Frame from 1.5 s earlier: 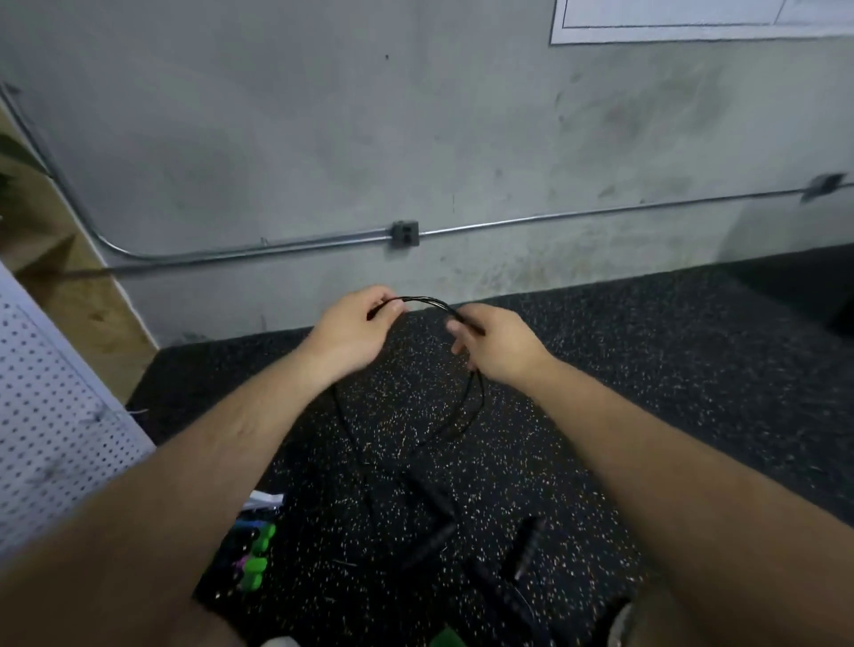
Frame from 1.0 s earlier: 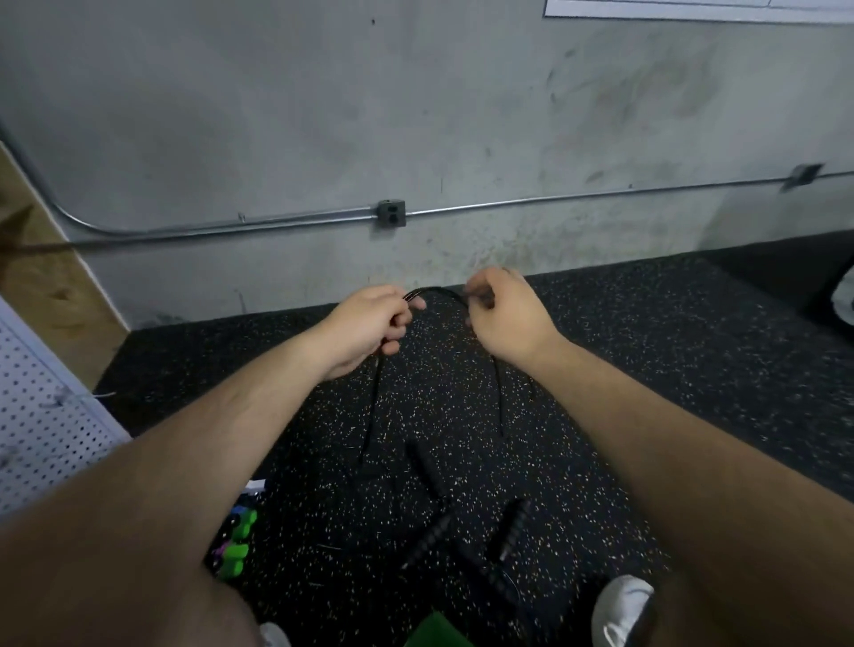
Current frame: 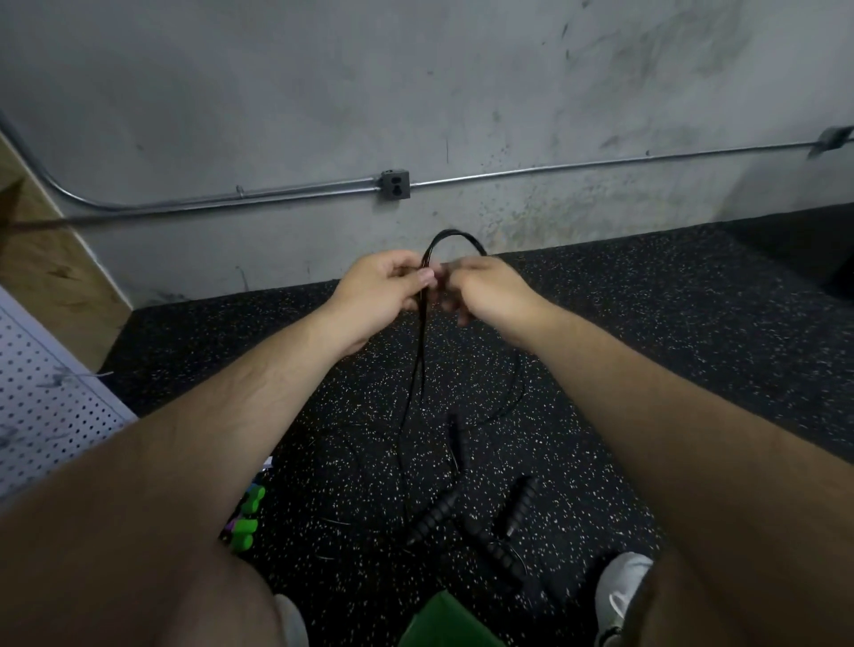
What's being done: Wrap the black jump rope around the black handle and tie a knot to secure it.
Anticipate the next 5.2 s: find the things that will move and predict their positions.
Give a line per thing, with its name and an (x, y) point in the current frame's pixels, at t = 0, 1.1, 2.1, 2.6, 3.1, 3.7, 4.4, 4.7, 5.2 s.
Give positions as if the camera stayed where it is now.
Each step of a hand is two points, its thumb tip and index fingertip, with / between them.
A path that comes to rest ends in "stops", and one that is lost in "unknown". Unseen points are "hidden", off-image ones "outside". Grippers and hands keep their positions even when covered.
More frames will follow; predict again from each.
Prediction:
black jump rope with foam handles: (422, 367) (444, 368) (443, 371) (452, 377) (445, 370) (452, 354) (442, 342) (429, 333) (428, 326)
left hand: (427, 276)/(438, 270) (433, 250)/(447, 244) (450, 252)/(463, 255) (447, 318)/(462, 316) (441, 258)/(454, 255) (461, 312)/(472, 317) (444, 274)/(453, 280) (430, 256)/(441, 269) (387, 276)/(374, 296)
right hand: (443, 297)/(430, 298) (427, 323)/(426, 326) (432, 323)/(437, 332) (463, 229)/(462, 250) (443, 320)/(448, 334) (461, 257)/(459, 265) (449, 298)/(458, 288) (389, 372)/(451, 304) (427, 365)/(444, 319)

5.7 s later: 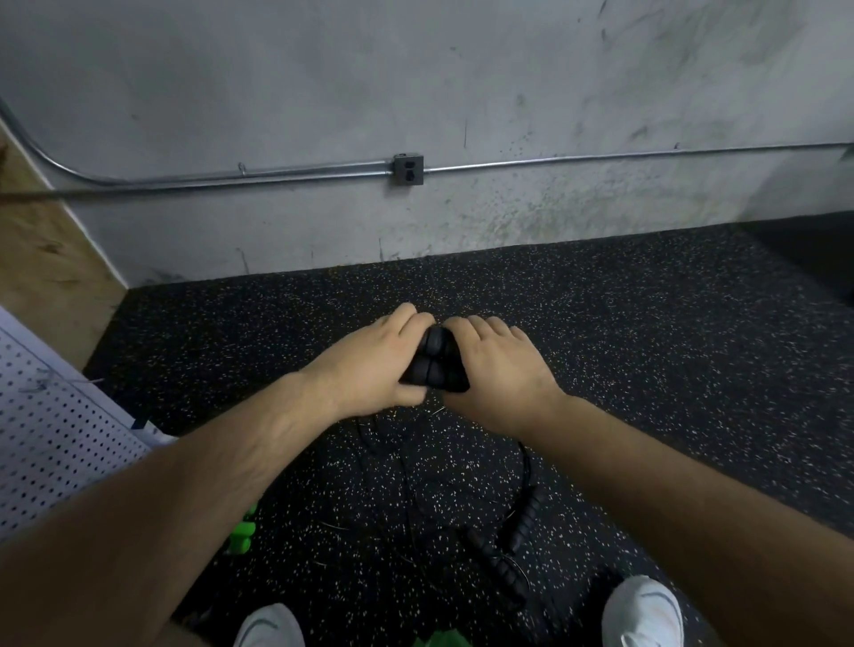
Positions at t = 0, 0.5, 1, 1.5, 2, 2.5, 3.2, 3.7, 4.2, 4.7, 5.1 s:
black jump rope with foam handles: (435, 360) (436, 336) (441, 341) (445, 339) (403, 303) (358, 312) (407, 346) (420, 390) (433, 328) (388, 324) (416, 378)
left hand: (424, 386)/(433, 324) (412, 370)/(420, 297) (446, 366)/(449, 289) (438, 360)/(462, 305) (406, 322)/(417, 266) (353, 339)/(371, 283) (397, 372)/(392, 300) (419, 417)/(422, 354) (431, 359)/(405, 293) (384, 351)/(362, 293) (412, 404)/(409, 343)
right hand: (440, 382)/(445, 323) (458, 363)/(464, 310) (448, 365)/(468, 319) (435, 368)/(487, 299) (325, 366)/(319, 376) (410, 352)/(412, 376) (449, 348)/(460, 353) (488, 314)/(477, 319) (448, 354)/(452, 388) (437, 397)/(466, 432) (496, 311)/(486, 317)

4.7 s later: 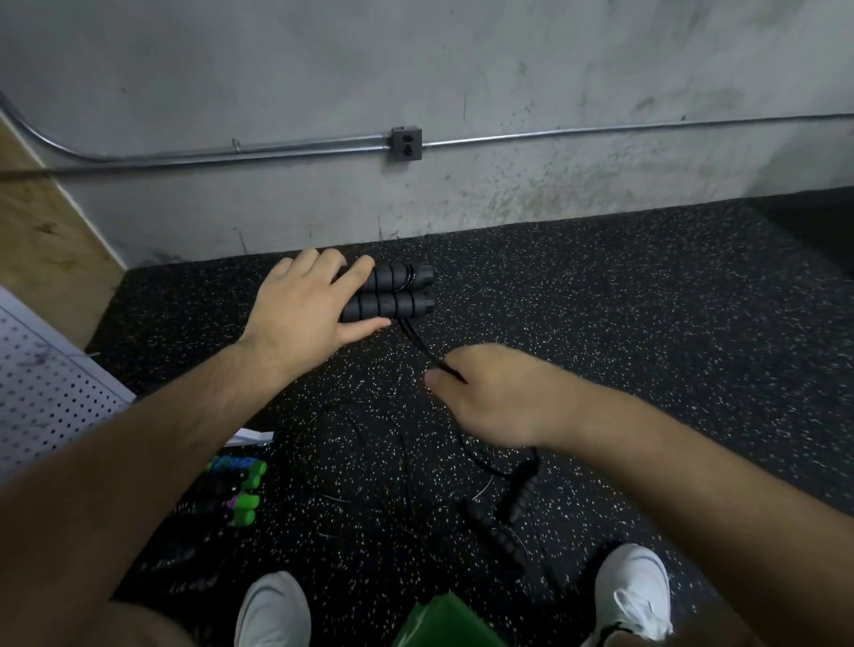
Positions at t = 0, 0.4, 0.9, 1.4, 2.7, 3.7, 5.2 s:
black jump rope with foam handles: (382, 292) (410, 347) (460, 350) (427, 281) (484, 327) (439, 322) (436, 289)
left hand: (379, 321)/(356, 263) (407, 373)/(404, 313) (461, 387)/(461, 309) (429, 312)/(401, 248) (474, 373)/(485, 303) (411, 350)/(425, 286) (423, 322)/(420, 256)
right hand: (431, 363)/(460, 397) (491, 277)/(481, 284) (492, 300)/(482, 316) (440, 332)/(440, 358) (498, 314)/(496, 321) (475, 317)/(480, 332) (444, 379)/(471, 402)

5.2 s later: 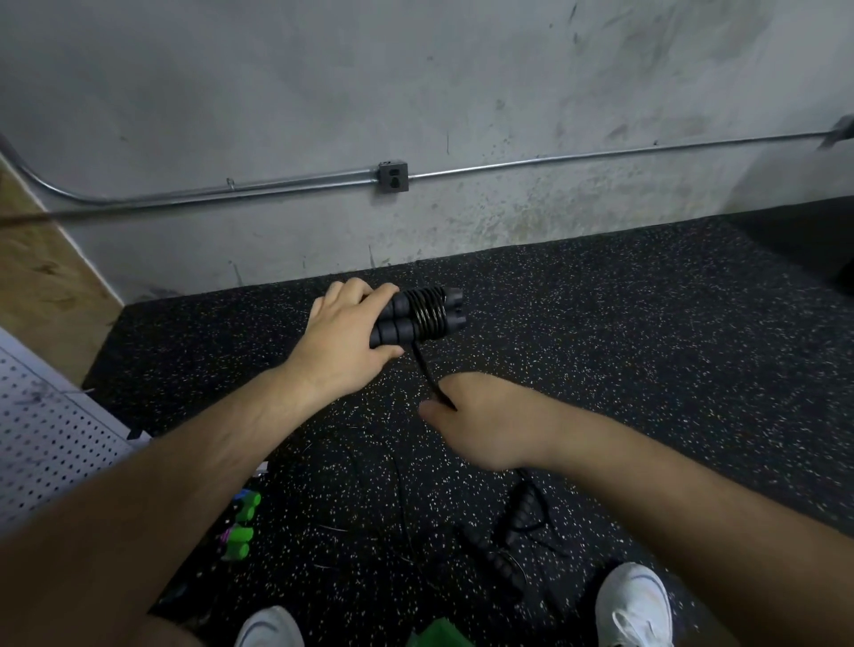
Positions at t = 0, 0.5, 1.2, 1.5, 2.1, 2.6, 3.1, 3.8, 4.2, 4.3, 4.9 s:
black jump rope with foam handles: (414, 316) (454, 394) (452, 334) (427, 323) (458, 389) (496, 372) (440, 334) (445, 356) (503, 416) (510, 379) (428, 284)
left hand: (405, 347)/(400, 285) (434, 418)/(454, 356) (432, 364)/(427, 289) (405, 351)/(399, 276) (436, 410)/(449, 350) (461, 416)/(473, 322) (407, 364)/(412, 292) (412, 390)/(441, 325) (466, 426)/(483, 357) (480, 422)/(481, 330) (431, 334)/(405, 266)
right hand: (422, 401)/(448, 423) (464, 330)/(474, 330) (444, 365)/(442, 395) (407, 398)/(420, 427) (458, 333)/(456, 338) (481, 371)/(478, 361) (407, 397)/(416, 424) (456, 391)/(461, 406) (496, 328)/(485, 338) (503, 332)/(488, 334) (442, 338)/(427, 355)

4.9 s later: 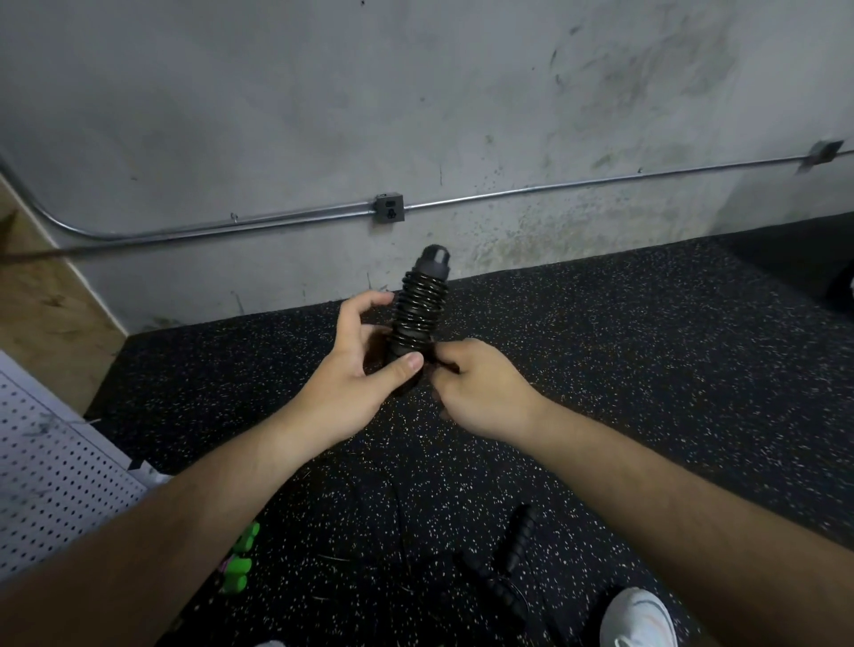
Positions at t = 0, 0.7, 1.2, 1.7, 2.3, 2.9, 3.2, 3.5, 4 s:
black jump rope with foam handles: (418, 313) (404, 307) (420, 311) (416, 302) (412, 294) (415, 305) (415, 308) (418, 319) (423, 318)
left hand: (420, 360)/(396, 298) (402, 336)/(399, 278) (406, 340)/(412, 276) (398, 321)/(404, 263) (393, 313)/(399, 256) (397, 327)/(401, 271) (397, 326)/(401, 275) (397, 338)/(406, 286) (417, 364)/(410, 287)
right hand: (432, 364)/(418, 380) (433, 367)/(408, 321) (438, 357)/(430, 310) (469, 342)/(464, 343) (480, 333)/(466, 325) (450, 354)/(450, 364) (440, 362)/(439, 361) (442, 364)/(440, 371) (452, 366)/(448, 375)

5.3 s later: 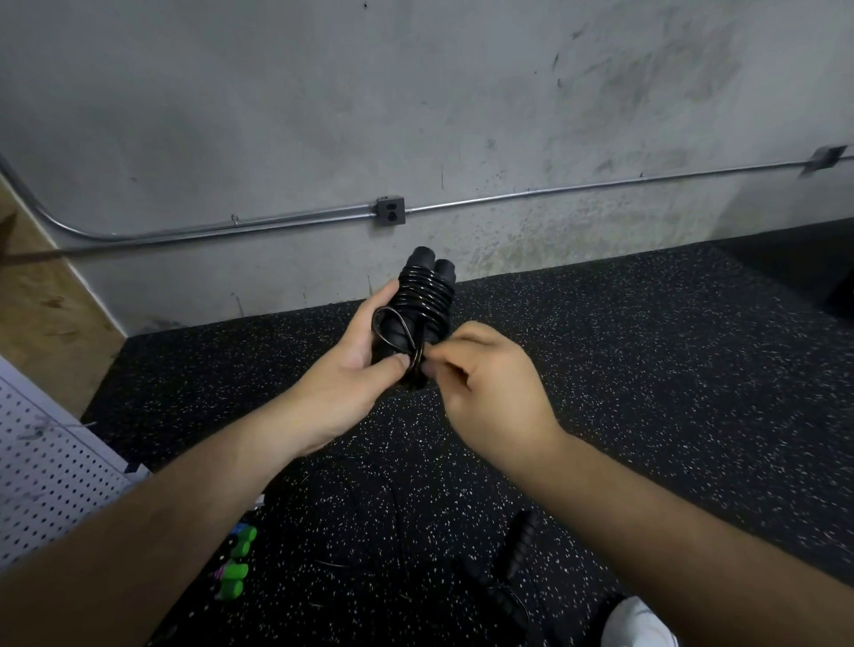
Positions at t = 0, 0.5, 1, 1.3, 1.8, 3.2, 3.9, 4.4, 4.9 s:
black jump rope with foam handles: (419, 312) (434, 294) (410, 322) (368, 340) (223, 415) (207, 632) (192, 586) (192, 586) hidden
black jump rope with foam handles: (499, 579) (499, 579) (499, 579) (499, 579) (499, 579) (499, 579) (499, 579) (483, 587) (481, 561)
left hand: (416, 359)/(399, 278) (408, 341)/(401, 320) (358, 335)/(363, 310) (330, 344)/(326, 309) (189, 449)/(169, 374) (195, 641)/(199, 604) (382, 588)/(397, 562) (369, 598)/(374, 587) (384, 545)/(381, 542)
right hand: (434, 358)/(424, 352) (435, 342)/(426, 332) (424, 368)/(421, 296) (396, 367)/(385, 311) (227, 441)/(222, 378) (210, 642)/(217, 608) (411, 585)/(411, 561) (413, 602)/(408, 578) (395, 552)/(396, 542)

